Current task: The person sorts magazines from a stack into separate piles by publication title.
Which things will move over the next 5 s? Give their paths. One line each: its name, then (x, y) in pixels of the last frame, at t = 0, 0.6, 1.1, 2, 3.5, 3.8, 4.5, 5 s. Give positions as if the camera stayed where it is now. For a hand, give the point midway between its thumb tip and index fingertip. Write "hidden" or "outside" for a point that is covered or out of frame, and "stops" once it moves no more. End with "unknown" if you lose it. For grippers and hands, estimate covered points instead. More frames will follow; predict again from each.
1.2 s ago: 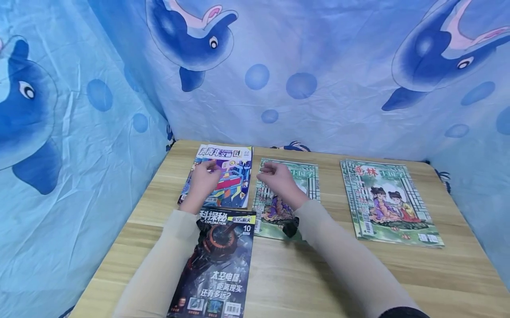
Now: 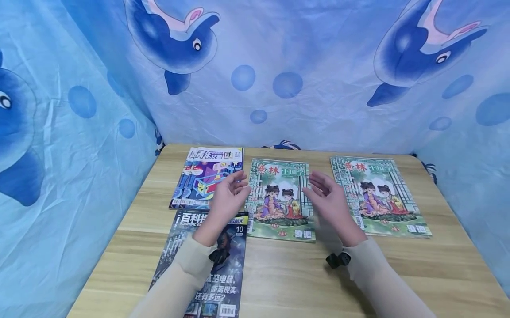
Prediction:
left hand: (243, 179) (243, 184) (244, 186) (249, 189) (250, 183) (247, 181) (249, 181) (253, 185)
right hand: (304, 180) (312, 189) (317, 191) (315, 193) (307, 194) (308, 193) stops

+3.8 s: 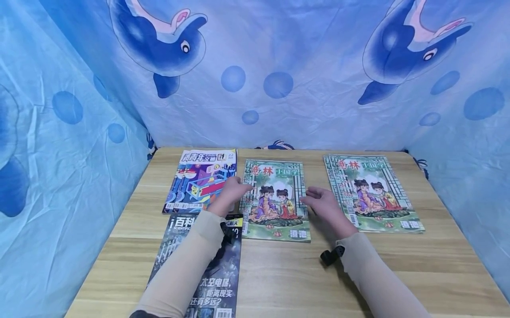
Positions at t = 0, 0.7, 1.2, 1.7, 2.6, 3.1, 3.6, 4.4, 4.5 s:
green magazine with two girls on the cover: (275, 199) (277, 198) (280, 196) (280, 196) (295, 192) (316, 189) (342, 185) (370, 184) (372, 185)
left hand: (241, 182) (243, 182) (247, 186) (247, 185) (259, 183) (281, 181) (306, 177) (334, 182) (337, 183)
right hand: (302, 193) (303, 193) (305, 192) (304, 193) (320, 192) (341, 188) (366, 183) (391, 184) (394, 183)

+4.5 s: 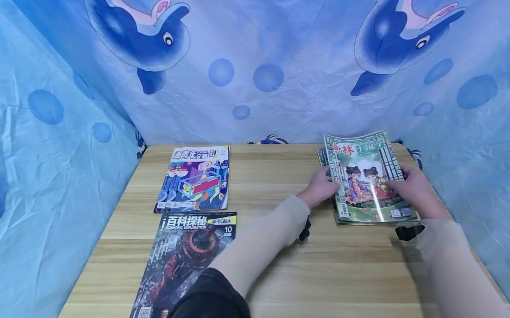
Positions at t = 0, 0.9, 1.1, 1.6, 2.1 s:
left hand: (331, 177) (340, 193) (338, 193) (337, 196) (325, 183)
right hand: (388, 176) (399, 177) (399, 178) (400, 180) (401, 175)

